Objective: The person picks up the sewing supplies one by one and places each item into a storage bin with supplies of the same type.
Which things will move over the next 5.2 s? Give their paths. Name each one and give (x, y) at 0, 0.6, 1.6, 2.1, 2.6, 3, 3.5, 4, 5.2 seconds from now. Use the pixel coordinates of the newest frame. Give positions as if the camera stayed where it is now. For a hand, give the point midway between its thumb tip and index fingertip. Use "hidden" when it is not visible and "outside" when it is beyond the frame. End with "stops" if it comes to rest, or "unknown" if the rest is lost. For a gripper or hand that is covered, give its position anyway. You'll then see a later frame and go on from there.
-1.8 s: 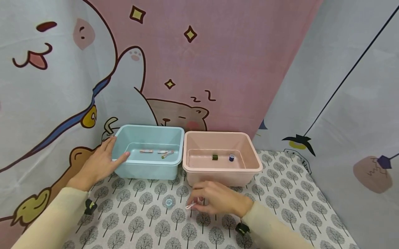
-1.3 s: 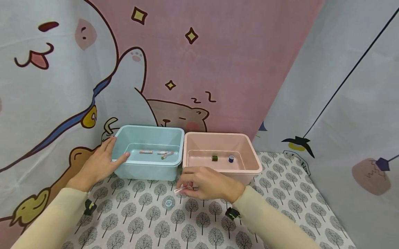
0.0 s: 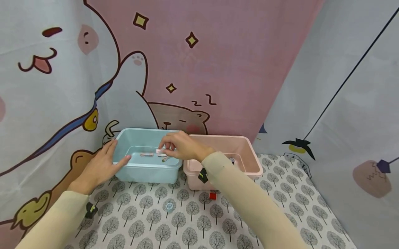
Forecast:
small pink-white seam ripper: (161, 151) (157, 144) (163, 160) stops
right hand: (165, 151) (161, 144) (162, 143) (165, 156) (168, 170) (170, 176) (169, 188) (168, 204) (170, 211)

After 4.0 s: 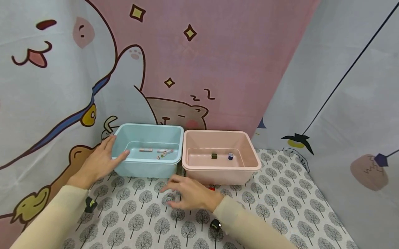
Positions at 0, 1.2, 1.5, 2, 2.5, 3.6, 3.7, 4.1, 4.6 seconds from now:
light blue thread spool: (169, 200) (169, 200) (169, 199) (170, 200) (171, 198) (175, 190) (175, 189) (178, 183) (182, 172)
right hand: (167, 199) (169, 205) (170, 204) (170, 204) (171, 202) (175, 193) (175, 192) (179, 186) (184, 175)

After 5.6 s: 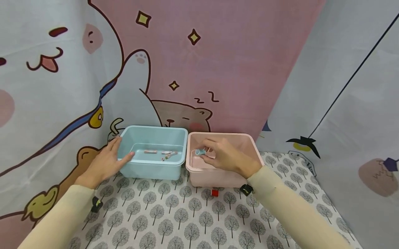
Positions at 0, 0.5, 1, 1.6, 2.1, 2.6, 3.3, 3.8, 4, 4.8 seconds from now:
light blue thread spool: (200, 152) (206, 144) (209, 138) (208, 137) (202, 158) stops
right hand: (203, 154) (208, 145) (210, 139) (210, 138) (215, 141) (217, 147) (225, 160) (223, 179) (220, 188) (217, 197)

